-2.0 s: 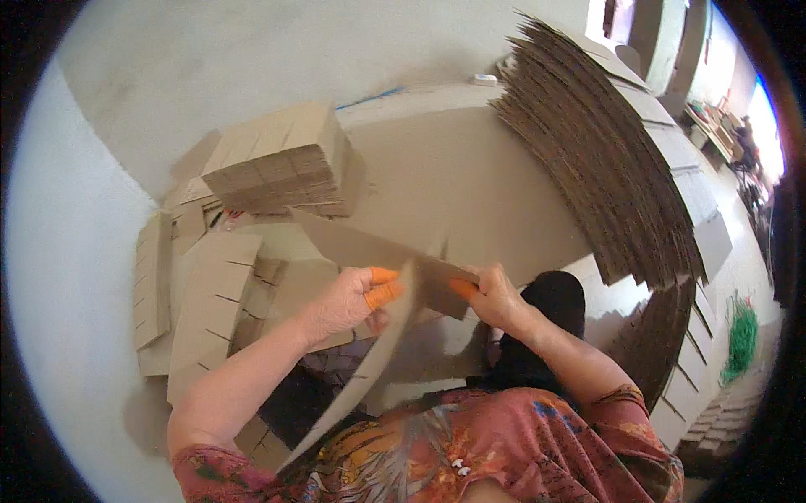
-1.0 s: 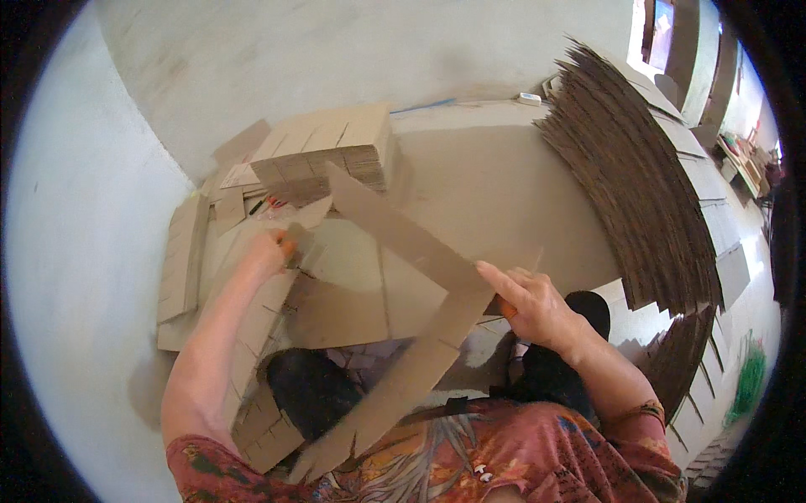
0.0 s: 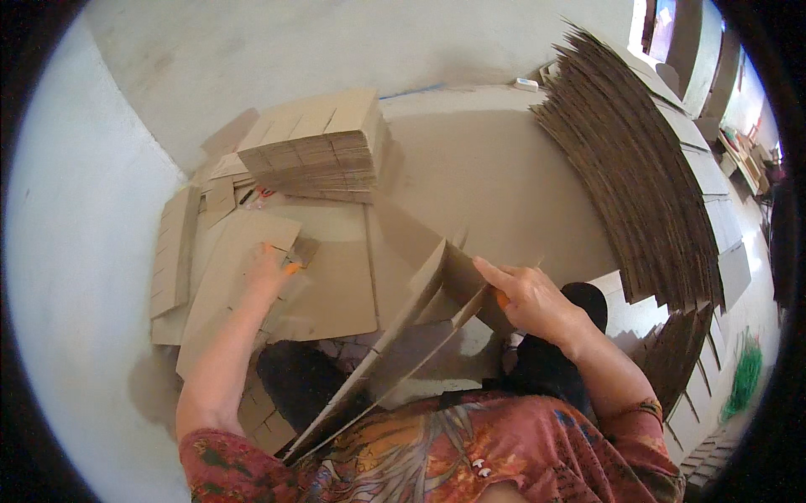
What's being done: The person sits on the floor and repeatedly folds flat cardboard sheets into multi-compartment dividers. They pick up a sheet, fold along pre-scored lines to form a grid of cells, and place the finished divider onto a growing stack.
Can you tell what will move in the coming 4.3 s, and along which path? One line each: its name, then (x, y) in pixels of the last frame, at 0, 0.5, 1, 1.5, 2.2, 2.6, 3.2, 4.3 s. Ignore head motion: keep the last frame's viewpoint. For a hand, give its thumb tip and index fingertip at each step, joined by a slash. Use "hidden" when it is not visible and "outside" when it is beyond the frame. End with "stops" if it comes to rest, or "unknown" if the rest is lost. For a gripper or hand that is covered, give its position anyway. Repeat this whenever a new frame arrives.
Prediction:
cardboard grid divider: (422, 302) (418, 297) (420, 298) (432, 267) (474, 231) (435, 296) (430, 276) (486, 261)
long slotted cardboard strip: (375, 346) (370, 351) (414, 336) (449, 283) hidden hidden hidden hidden
long slotted cardboard strip: (233, 283) (248, 291) (336, 326) (390, 266) hidden hidden hidden hidden
short slotted cardboard sheet: (310, 118) (310, 118) (310, 118) (310, 118) (313, 118) (506, 164) (528, 168) (516, 219)
left hand: (294, 257)/(279, 246) (282, 236)/(269, 245) (369, 221)/(363, 230) (368, 173)/(358, 172) (337, 131)/(339, 118) (458, 235)/(469, 202) (365, 259)/(361, 255) (452, 246)/(445, 238)
right hand: (507, 293)/(480, 261) (508, 300)/(482, 264) (518, 295)/(498, 257) (539, 247)/(520, 217) (534, 197)/(537, 167) (568, 179)/(557, 170) (591, 228)/(587, 219) (565, 266)/(561, 258)

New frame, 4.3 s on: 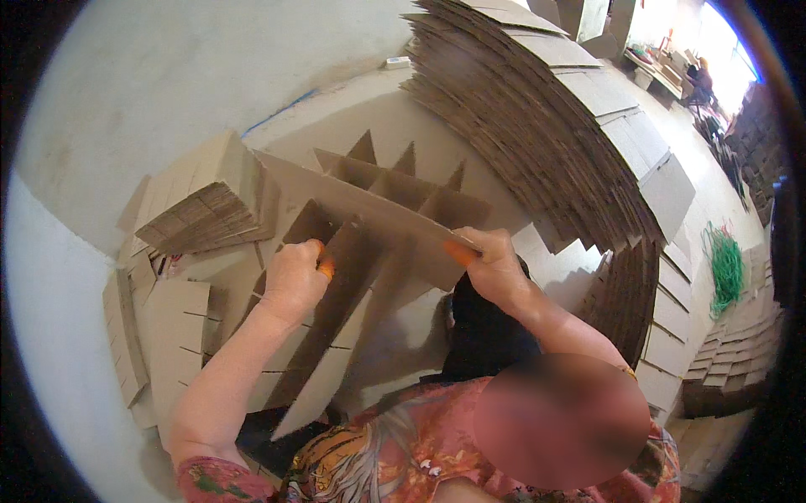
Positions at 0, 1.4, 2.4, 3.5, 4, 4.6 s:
cardboard grid divider: (359, 270) (328, 258) (274, 245) (274, 245) (319, 245) (323, 217)
short slotted cardboard sheet: (371, 220) (347, 221) hidden hidden hidden hidden
short slotted cardboard sheet: (186, 180) (186, 180) (195, 169) (315, 231) (336, 249) hidden
left hand: (328, 263)/(320, 257) (275, 231)/(266, 237) (220, 201)/(219, 175) (251, 232)/(247, 223) (263, 243)/(252, 221) (207, 187)/(202, 177)
right hand: (448, 247)/(441, 240) (436, 245)/(408, 215) (368, 201)/(359, 188) (402, 254)/(389, 212) (416, 267)/(381, 237) (424, 230)/(401, 197)

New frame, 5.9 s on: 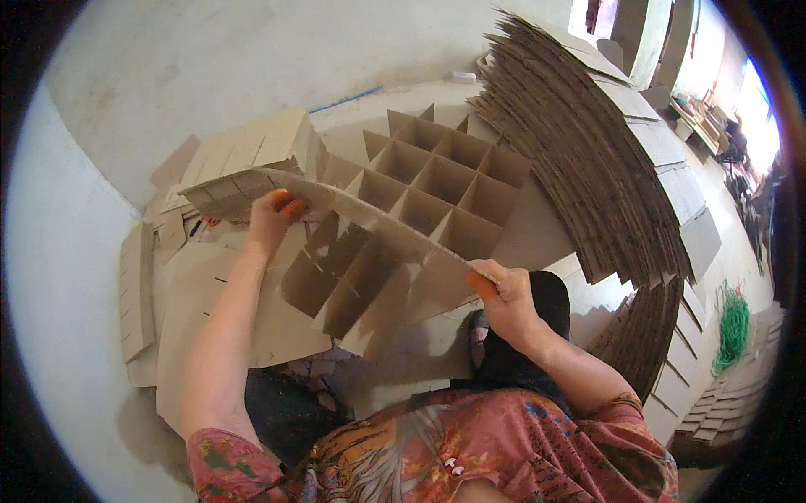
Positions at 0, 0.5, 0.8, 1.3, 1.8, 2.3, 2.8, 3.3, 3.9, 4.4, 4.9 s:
cardboard grid divider: (409, 214) (409, 214) (409, 214) (415, 228) (421, 231) (419, 202) (420, 199) (420, 199) (420, 199) (419, 212) (451, 207)
short slotted cardboard sheet: (378, 233) (395, 221) (402, 232) (408, 231) (414, 258) (419, 223) hidden hidden hidden hidden hidden
short slotted cardboard sheet: (246, 146) (246, 146) (246, 146) (246, 146) (246, 146) (246, 146) (240, 142) (370, 207) (378, 247) (386, 266) hidden
left hand: (298, 199)/(300, 195) (295, 195)/(297, 190) (279, 226)/(275, 213) (353, 249)/(361, 251) (310, 318)/(329, 311) (263, 203)/(249, 187) (256, 153)/(259, 149) (387, 295)/(392, 265) (274, 253)/(282, 241) (290, 259)/(294, 248) (363, 284)/(351, 257)
right hand: (474, 283)/(468, 268) (488, 270)/(484, 263) (489, 270)/(486, 263) (495, 270)/(487, 260) (479, 279)/(481, 278) (476, 251)/(476, 247) (493, 249)/(498, 234) (467, 213)/(454, 202) (466, 277)/(462, 272) (456, 293)/(453, 285) (489, 236)/(516, 205)

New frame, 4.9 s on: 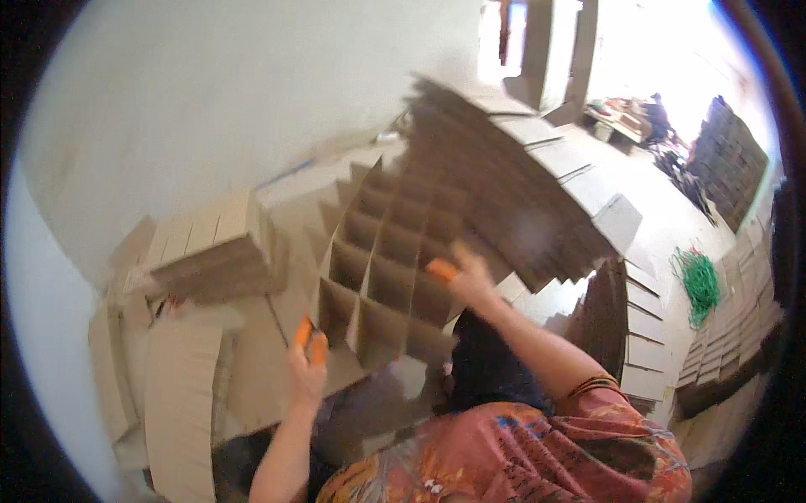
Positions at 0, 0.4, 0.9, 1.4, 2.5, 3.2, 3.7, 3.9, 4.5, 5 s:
cardboard grid divider: (390, 258) (397, 271) outside (532, 128) (513, 131) hidden hidden hidden hidden hidden
cardboard grid divider: hidden hidden hidden (221, 222) (307, 290) (324, 322) (309, 304) (326, 317) (324, 340) (317, 341)
long slotted cardboard strip: (180, 402) (180, 402) (180, 402) (180, 402) (180, 402) (192, 410) (313, 417) (324, 399) (311, 419) (313, 422)
long slotted cardboard strip: hidden hidden hidden hidden hidden hidden (193, 390) (193, 390) (179, 398) (244, 426)
left hand: (329, 337)/(313, 317) (395, 369)/(390, 337) (351, 353)/(347, 341) (342, 353)/(341, 344) (340, 364)/(344, 340) (197, 364)/(191, 371) (342, 348)/(340, 348) (324, 342)/(320, 343) (199, 370)/(192, 370) (260, 332)/(254, 341)
right hand: (427, 274)/(445, 244) (424, 303)/(409, 285) (593, 148)/(572, 76) (567, 193)/(558, 170) (389, 319)/(377, 317) (404, 349)/(404, 346) (386, 328)/(381, 326) (393, 330)/(390, 325) (378, 339)/(380, 338) (379, 337)/(376, 333)

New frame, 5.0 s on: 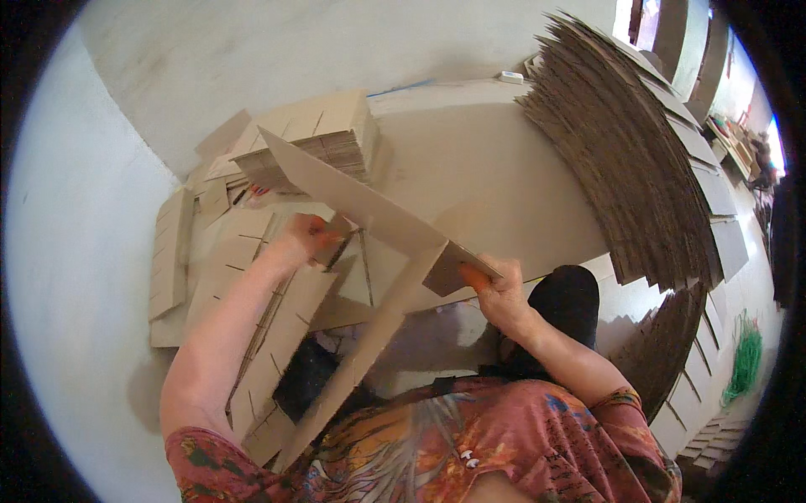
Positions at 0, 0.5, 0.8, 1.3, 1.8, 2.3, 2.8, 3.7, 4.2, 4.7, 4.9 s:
cardboard grid divider: (397, 258) (445, 249) (466, 261) (450, 287) (436, 288) (434, 287) (437, 289) (434, 248) (448, 216) (417, 290) (417, 290)
long slotted cardboard strip: (287, 327) (375, 319) (392, 328) (416, 320) (416, 340) hidden hidden hidden hidden hidden hidden
long slotted cardboard strip: hidden (328, 346) (328, 346) (328, 346) (331, 315) (306, 326) (355, 310) (422, 218) hidden hidden hidden
short slotted cardboard sheet: (302, 121) (302, 121) (302, 121) (302, 121) (302, 121) (302, 121) (302, 121) (302, 121) (298, 122) (471, 134) (513, 105)
left hand: (337, 234)/(328, 243) (384, 224)/(380, 230) (413, 234)/(407, 240) (397, 261)/(382, 254) (364, 296)/(358, 292) (335, 225)/(338, 227) (354, 224)/(354, 223) (336, 163)/(323, 144) (320, 136)/(320, 131) (449, 240)/(456, 197) (390, 250)/(388, 236)
right hand: (463, 272)/(461, 267) (505, 272)/(508, 278) (527, 283)/(530, 287) (526, 294)/(524, 288) (485, 257)/(482, 225) (499, 256)/(485, 231) (504, 260)/(489, 225) (493, 188)/(484, 187) (482, 160)/(482, 137) (535, 159)/(523, 157) (585, 171)/(579, 160)

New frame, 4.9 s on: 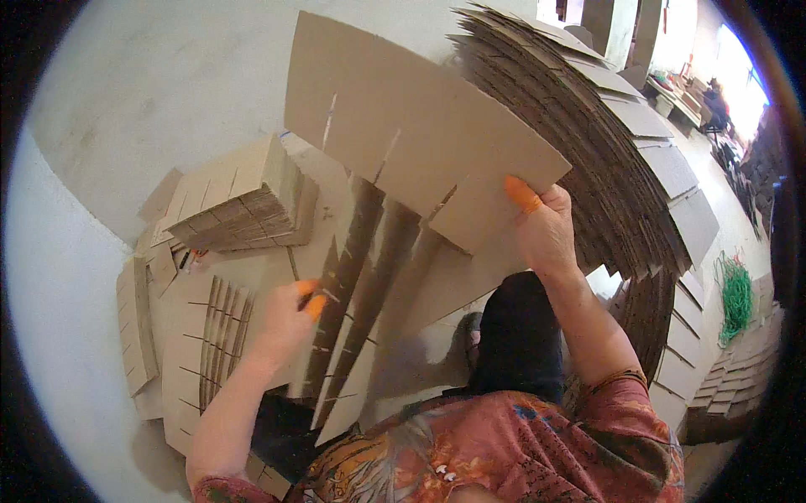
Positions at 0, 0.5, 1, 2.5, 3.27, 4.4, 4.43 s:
cardboard grid divider: (359, 296) (366, 303) (370, 294) (402, 284) (368, 265) (340, 313) (340, 313)
short slotted cardboard sheet: (409, 132) (426, 186) (427, 227) (423, 245) (392, 237) hidden hidden
short slotted cardboard sheet: (220, 182) (220, 182) (220, 182) (220, 182) (220, 182) (373, 200) (366, 217)
left hand: (322, 302)/(320, 287) (277, 313)/(279, 302) (275, 306)/(273, 295) (337, 232)/(321, 226) (252, 209)/(235, 188) (265, 203)/(253, 186) (267, 206)/(258, 191)
right hand: (510, 183)/(502, 172) (509, 224)/(503, 212) (506, 245)/(500, 237) (488, 276)/(486, 272) (451, 258)/(448, 251) (471, 222)/(460, 213) (467, 230)/(455, 221)

